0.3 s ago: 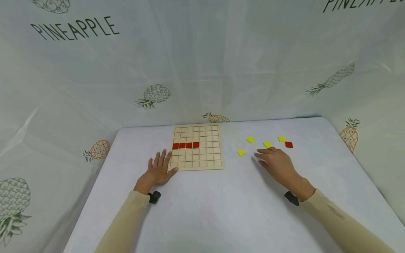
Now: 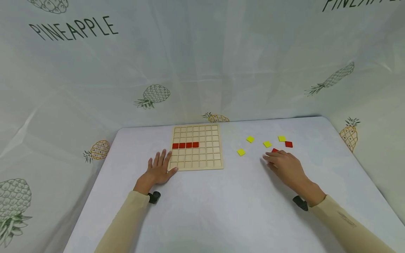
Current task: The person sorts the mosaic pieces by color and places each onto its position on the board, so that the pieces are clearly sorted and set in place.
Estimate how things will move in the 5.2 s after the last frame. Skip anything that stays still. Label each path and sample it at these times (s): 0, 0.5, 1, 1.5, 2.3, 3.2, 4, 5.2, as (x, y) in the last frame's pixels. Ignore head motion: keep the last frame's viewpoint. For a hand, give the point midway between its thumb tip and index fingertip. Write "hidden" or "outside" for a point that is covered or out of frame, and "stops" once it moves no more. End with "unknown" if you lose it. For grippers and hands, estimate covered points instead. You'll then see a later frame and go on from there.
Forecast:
red square tile: (272, 161) (272, 161) (272, 161) (272, 161) (266, 163) (223, 150) (206, 144) (201, 144)
right hand: (270, 164) (282, 168) (286, 171) (280, 167) (270, 165) (224, 151) (205, 145) (201, 145)

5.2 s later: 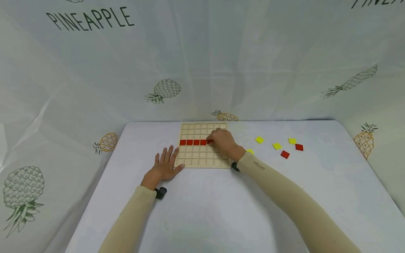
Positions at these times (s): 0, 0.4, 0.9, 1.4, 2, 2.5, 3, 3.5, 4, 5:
red square tile: (285, 154) (285, 154) (285, 154) (285, 154) hidden hidden hidden (283, 155) (282, 156) (247, 148)
right hand: (209, 144) (212, 146) (226, 150) (248, 153) (264, 154) (276, 157) (285, 160) (286, 159) (287, 160) (250, 150)

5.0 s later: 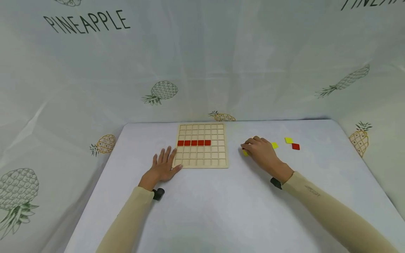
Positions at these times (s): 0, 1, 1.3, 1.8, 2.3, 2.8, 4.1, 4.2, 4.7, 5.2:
red square tile: (244, 148) (217, 141) stops
right hand: (247, 150) (217, 143) (215, 143) (213, 143) (212, 143) (215, 144) (257, 151) (262, 151) (285, 151) (295, 151)

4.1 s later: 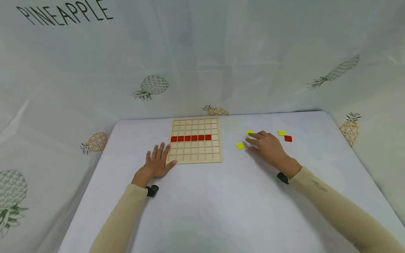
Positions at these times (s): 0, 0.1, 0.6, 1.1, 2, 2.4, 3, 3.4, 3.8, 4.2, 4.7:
red square tile: (288, 138) (288, 138) (287, 138) (287, 137) (286, 144) (278, 142) (248, 141) (227, 140) (217, 139) (215, 138) (214, 137)
right hand: (250, 145) (255, 145) (278, 144) (289, 144) (291, 146) (282, 144) (251, 142) (230, 142) (219, 140) (214, 139) (213, 139)

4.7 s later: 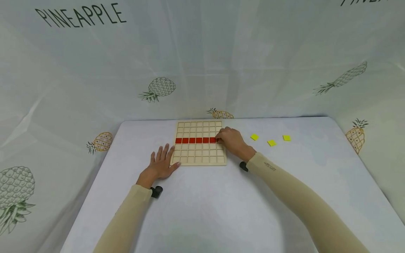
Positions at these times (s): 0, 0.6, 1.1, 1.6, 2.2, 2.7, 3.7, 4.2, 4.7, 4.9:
yellow square tile: (245, 149) (245, 149) (245, 149) (245, 149) (245, 152) (241, 151) (211, 149) (195, 148) (185, 147) (182, 146)
right hand: (218, 141) (221, 143) (233, 146) (251, 149) (248, 154) (244, 153) (214, 152) (196, 151) (186, 147) (182, 146)

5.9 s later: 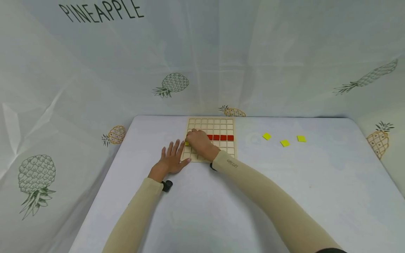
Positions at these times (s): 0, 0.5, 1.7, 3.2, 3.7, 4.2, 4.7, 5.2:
yellow square tile: (266, 136) (266, 136) (266, 136) (266, 138) (256, 138) (226, 140) (207, 142) (201, 143)
right hand: (189, 143) (190, 145) (234, 144) (269, 139) (259, 140) (227, 143) (207, 145) (202, 144)

